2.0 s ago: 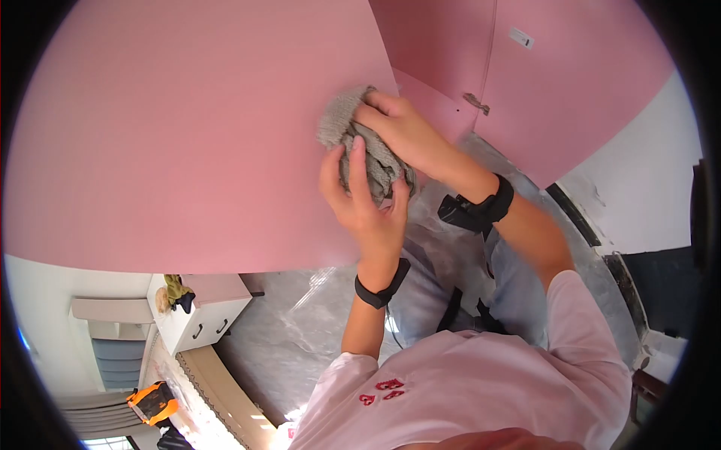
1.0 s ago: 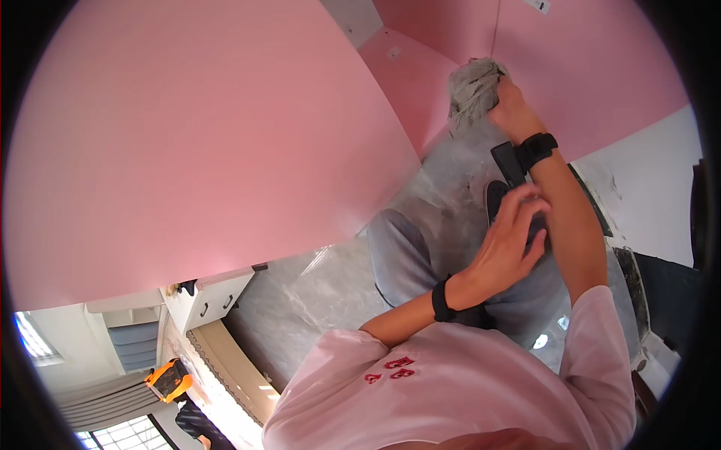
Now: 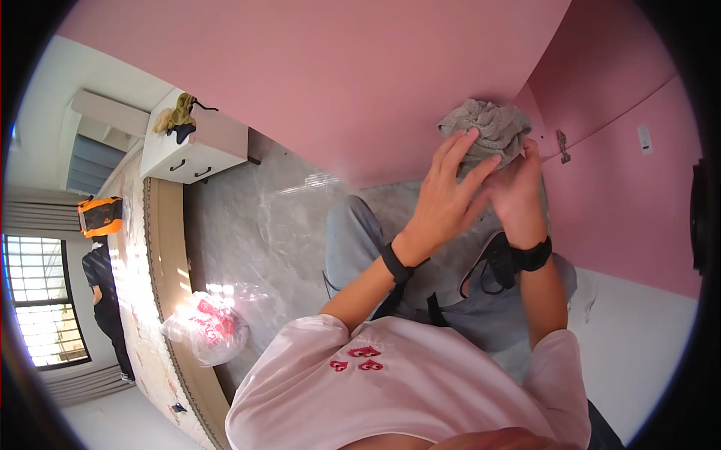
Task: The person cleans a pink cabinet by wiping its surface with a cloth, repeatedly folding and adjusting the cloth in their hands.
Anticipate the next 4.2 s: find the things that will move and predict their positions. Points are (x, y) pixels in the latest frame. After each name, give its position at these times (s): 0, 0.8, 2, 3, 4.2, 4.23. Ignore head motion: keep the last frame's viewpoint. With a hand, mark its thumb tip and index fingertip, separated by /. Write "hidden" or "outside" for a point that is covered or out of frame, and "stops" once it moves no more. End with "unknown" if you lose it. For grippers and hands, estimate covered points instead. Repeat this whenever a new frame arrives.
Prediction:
gray cloth: (486, 132) (350, 121) (286, 114) (551, 137) (506, 115) (497, 112)
left hand: (481, 182)/(496, 155) (336, 149)/(327, 124) (306, 122)/(260, 111) (547, 166)/(547, 126) (488, 143)/(501, 104) (481, 142)/(493, 101)
right hand: (521, 131)/(495, 114) (352, 102)/(352, 104) (273, 119)/(292, 103) (555, 134)/(558, 142) (513, 108)/(509, 106) (507, 104)/(501, 105)

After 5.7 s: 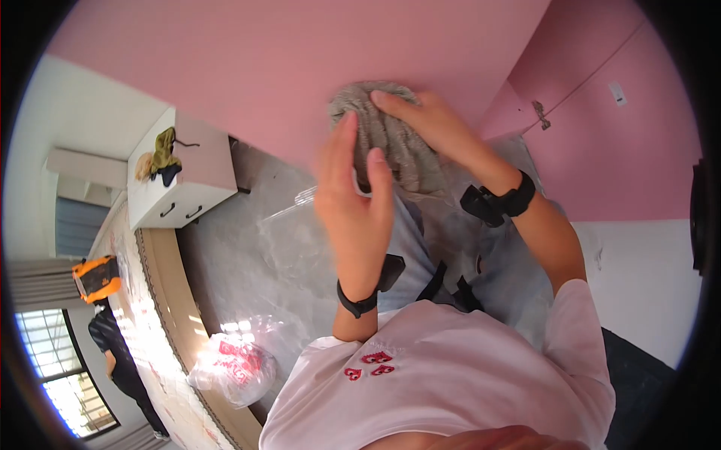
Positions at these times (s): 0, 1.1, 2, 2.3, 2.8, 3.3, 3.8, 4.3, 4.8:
gray cloth: (385, 133) (408, 108) (478, 132) (546, 133) (526, 117) (472, 122) (443, 127) (333, 164) (317, 171)
left hand: (375, 148)/(352, 116) (438, 151)/(413, 107) (257, 141)/(241, 123) (262, 126)/(255, 117) (262, 178)/(234, 159) (244, 291)/(234, 269) (386, 191)/(383, 163) (303, 194)/(270, 173) (328, 202)/(292, 173)
right hand: (376, 96)/(369, 101) (428, 92)/(407, 104) (487, 106)/(481, 111) (563, 109)/(551, 109) (550, 102)/(529, 98) (483, 95)/(478, 84) (457, 102)/(446, 100) (336, 138)/(328, 140) (321, 138)/(309, 145)

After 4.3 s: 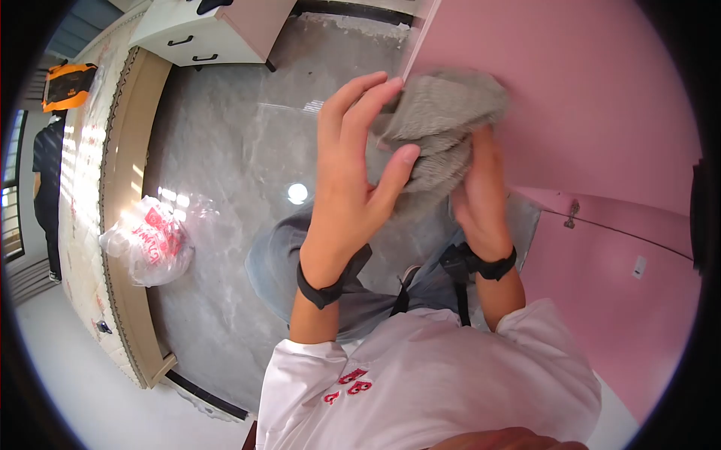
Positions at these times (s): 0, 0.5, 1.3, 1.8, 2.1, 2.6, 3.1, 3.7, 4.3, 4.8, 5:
gray cloth: (439, 129) (433, 128) (572, 226) (506, 158) (406, 127) (540, 171) (594, 206) (434, 88) (534, 145) (602, 217) (597, 210)
left hand: (413, 146)/(398, 89) (421, 173)/(414, 110) (548, 241)/(589, 224) (490, 191)/(519, 154) (404, 142)/(403, 111) (540, 190)/(560, 156) (583, 238)/(611, 208) (448, 155)/(432, 88) (553, 218)/(559, 165) (584, 253)/(615, 219) (576, 247)/(608, 213)
right hand: (473, 113)/(450, 101) (464, 100)/(435, 89) (579, 214)/(576, 195) (520, 140)/(495, 117) (438, 89)/(401, 78) (553, 153)/(532, 124) (585, 187)/(581, 165) (468, 93)/(417, 65) (530, 170)/(515, 139) (581, 220)/(592, 201) (588, 221)/(589, 193)

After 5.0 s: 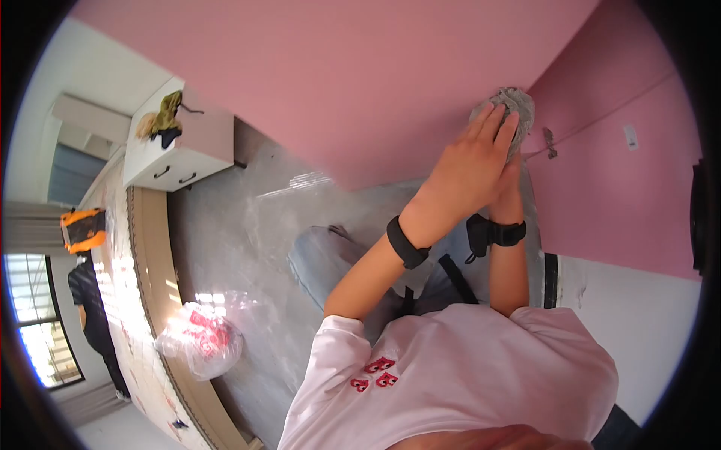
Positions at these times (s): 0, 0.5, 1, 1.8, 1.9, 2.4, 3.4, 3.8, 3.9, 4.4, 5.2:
gray cloth: (508, 116) (337, 135) (340, 135) (491, 130) (466, 133) (311, 167) (517, 146) (432, 133) (378, 141) (316, 154) (421, 121)
left hand: (510, 164)/(511, 109) (359, 175)/(322, 140) (362, 141)/(330, 128) (488, 148)/(480, 109) (456, 155)/(447, 120) (319, 182)/(291, 156) (503, 165)/(502, 123) (405, 153)/(403, 123) (348, 154)/(342, 127) (302, 164)/(289, 137) (433, 173)/(411, 113)
right hand: (509, 133)/(498, 108) (352, 140)/(330, 130) (351, 147)/(338, 136) (492, 124)/(477, 107) (458, 125)/(448, 106) (325, 135)/(302, 139) (527, 131)/(510, 122) (455, 113)/(432, 109) (401, 116)/(374, 114) (328, 121)/(302, 129) (429, 124)/(406, 106)

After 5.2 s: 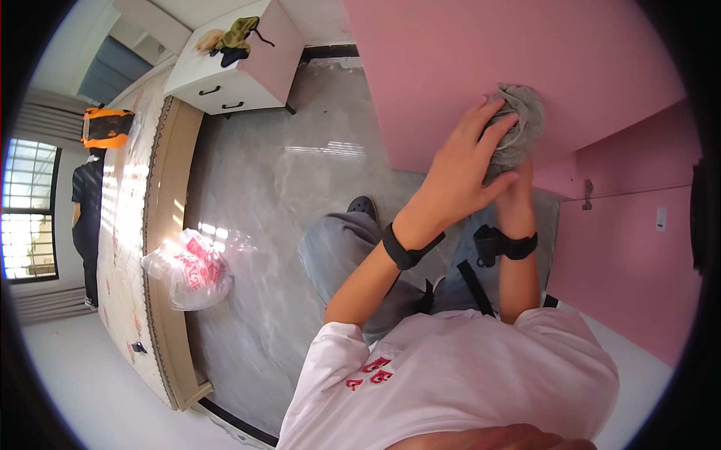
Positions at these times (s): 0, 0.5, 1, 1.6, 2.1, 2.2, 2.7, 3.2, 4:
gray cloth: (514, 127) (366, 92) (529, 118) (525, 137) (597, 169) (589, 177) (446, 111) (433, 120) (559, 159)
left hand: (510, 176)/(515, 115) (392, 124)/(356, 80) (521, 157)/(532, 106) (512, 144)/(517, 130) (566, 206)/(582, 171) (565, 208)/(581, 167) (461, 145)/(446, 104) (450, 141)/(435, 108) (552, 186)/(565, 160)
right hand: (518, 132)/(499, 108) (401, 80)/(363, 76) (540, 142)/(530, 107) (540, 144)/(529, 111) (582, 177)/(592, 160) (587, 177)/(583, 163) (459, 114)/(436, 106) (450, 108)/(425, 108) (549, 175)/(541, 161)

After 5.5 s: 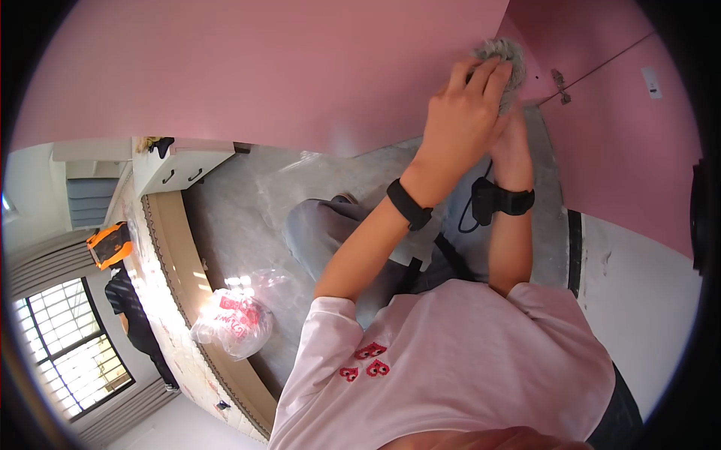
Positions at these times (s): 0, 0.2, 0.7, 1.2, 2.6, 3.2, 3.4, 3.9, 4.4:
gray cloth: (500, 71) (484, 82) (342, 111) (465, 66) (324, 117) (321, 107) (249, 143) (284, 131) (469, 75)
left hand: (503, 107)/(503, 64) (485, 121)/(483, 73) (360, 140)/(318, 105) (469, 106)/(447, 51) (356, 138)/(311, 111) (337, 142)/(293, 110) (280, 156)/(234, 140) (317, 141)/(275, 124) (468, 120)/(457, 68)
right hand: (509, 79)/(487, 64) (510, 79)/(482, 68) (357, 82)/(339, 95) (487, 66)/(460, 51) (345, 109)/(330, 101) (333, 93)/(319, 100) (245, 131)/(245, 129) (307, 138)/(286, 106) (488, 88)/(464, 70)

